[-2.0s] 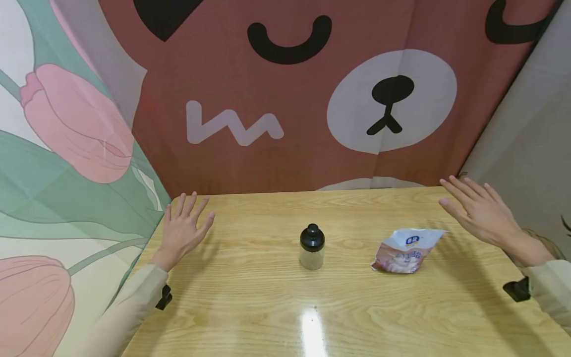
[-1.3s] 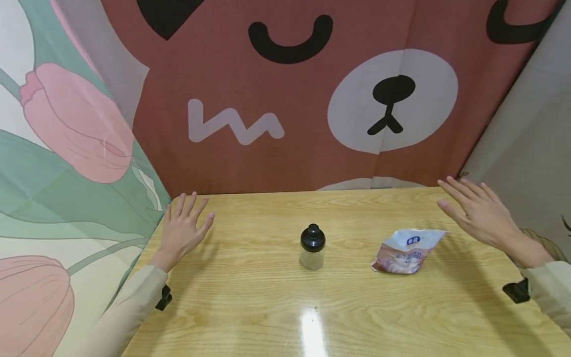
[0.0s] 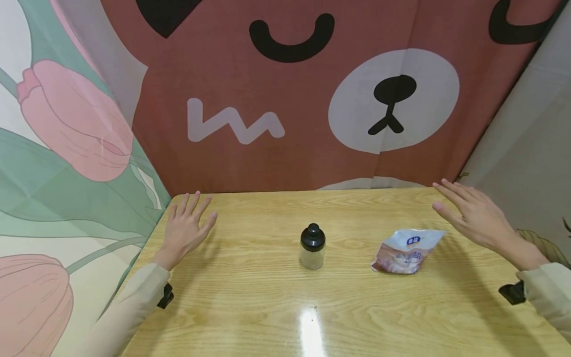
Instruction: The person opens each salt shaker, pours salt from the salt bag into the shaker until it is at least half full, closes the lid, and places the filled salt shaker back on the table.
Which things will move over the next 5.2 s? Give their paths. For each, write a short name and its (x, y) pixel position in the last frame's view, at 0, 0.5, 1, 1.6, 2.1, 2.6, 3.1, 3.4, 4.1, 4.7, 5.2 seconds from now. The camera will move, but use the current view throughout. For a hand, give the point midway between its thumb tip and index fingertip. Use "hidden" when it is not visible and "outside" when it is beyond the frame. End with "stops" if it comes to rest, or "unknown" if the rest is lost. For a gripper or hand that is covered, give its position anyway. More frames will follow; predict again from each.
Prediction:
left hand: (215, 207) (215, 207) (214, 208) (215, 208) (217, 210) (218, 210) (221, 209) (221, 210) (223, 213) (227, 216) (226, 217)
right hand: (438, 197) (434, 197) (430, 197) (428, 198) (428, 197) (424, 198) (421, 199) (418, 200) (407, 203) (400, 207) (396, 208)

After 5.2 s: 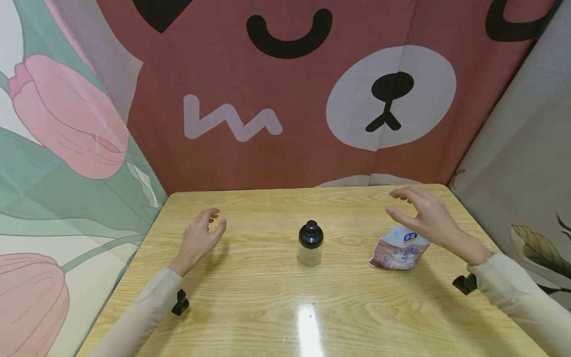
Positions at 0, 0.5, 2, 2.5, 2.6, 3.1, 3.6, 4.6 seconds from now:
left hand: (224, 215) (224, 217) (226, 218) (231, 225) (232, 225) (238, 227) (241, 230) (250, 235)
right hand: (393, 205) (389, 206) (374, 210) (366, 214) (364, 214) (357, 218) (351, 220) (338, 224)

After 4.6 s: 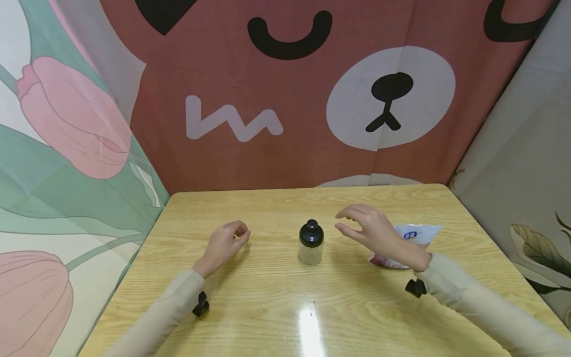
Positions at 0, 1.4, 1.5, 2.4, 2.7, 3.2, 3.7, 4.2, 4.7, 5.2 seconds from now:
left hand: (251, 234) (273, 236) (275, 236) (285, 238) (290, 240) (299, 242) (308, 242) stops
right hand: (339, 223) (323, 226) (322, 227) (310, 227) (308, 227) stops

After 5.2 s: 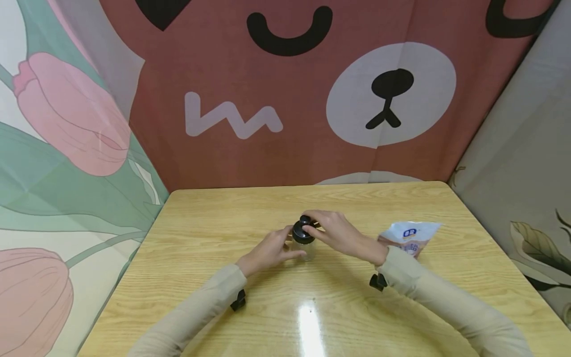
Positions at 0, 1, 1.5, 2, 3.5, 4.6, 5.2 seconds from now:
black shaker lid with knob: (304, 226) (305, 226) (305, 224) (305, 225) (310, 226) (317, 228) (320, 231)
right hand: (304, 224) (308, 225) (306, 222) (306, 222) (311, 223) (318, 225) (322, 229)

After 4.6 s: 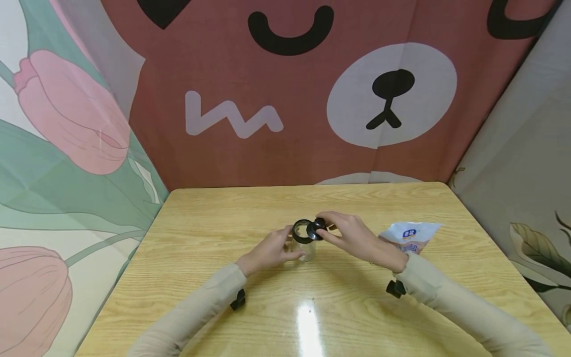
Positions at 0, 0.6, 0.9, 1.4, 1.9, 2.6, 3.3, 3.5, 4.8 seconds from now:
black shaker lid with knob: (317, 228) (320, 231) (322, 232) (324, 234) (327, 236) (329, 251) (330, 258) stops
right hand: (318, 225) (322, 229) (324, 230) (327, 232) (331, 235) (330, 250) (332, 255) stops

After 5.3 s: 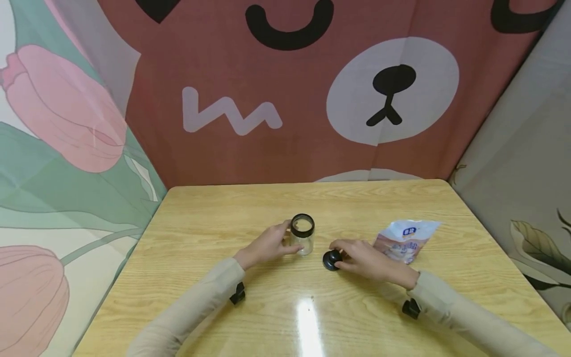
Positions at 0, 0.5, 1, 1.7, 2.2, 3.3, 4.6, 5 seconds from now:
left hand: (303, 236) (305, 235) (303, 228) (299, 224) (299, 220) (305, 218) (322, 220) (326, 219)
right hand: (335, 258) (340, 254) (345, 255) (348, 253) (351, 250) (373, 238) (397, 225) (403, 224)

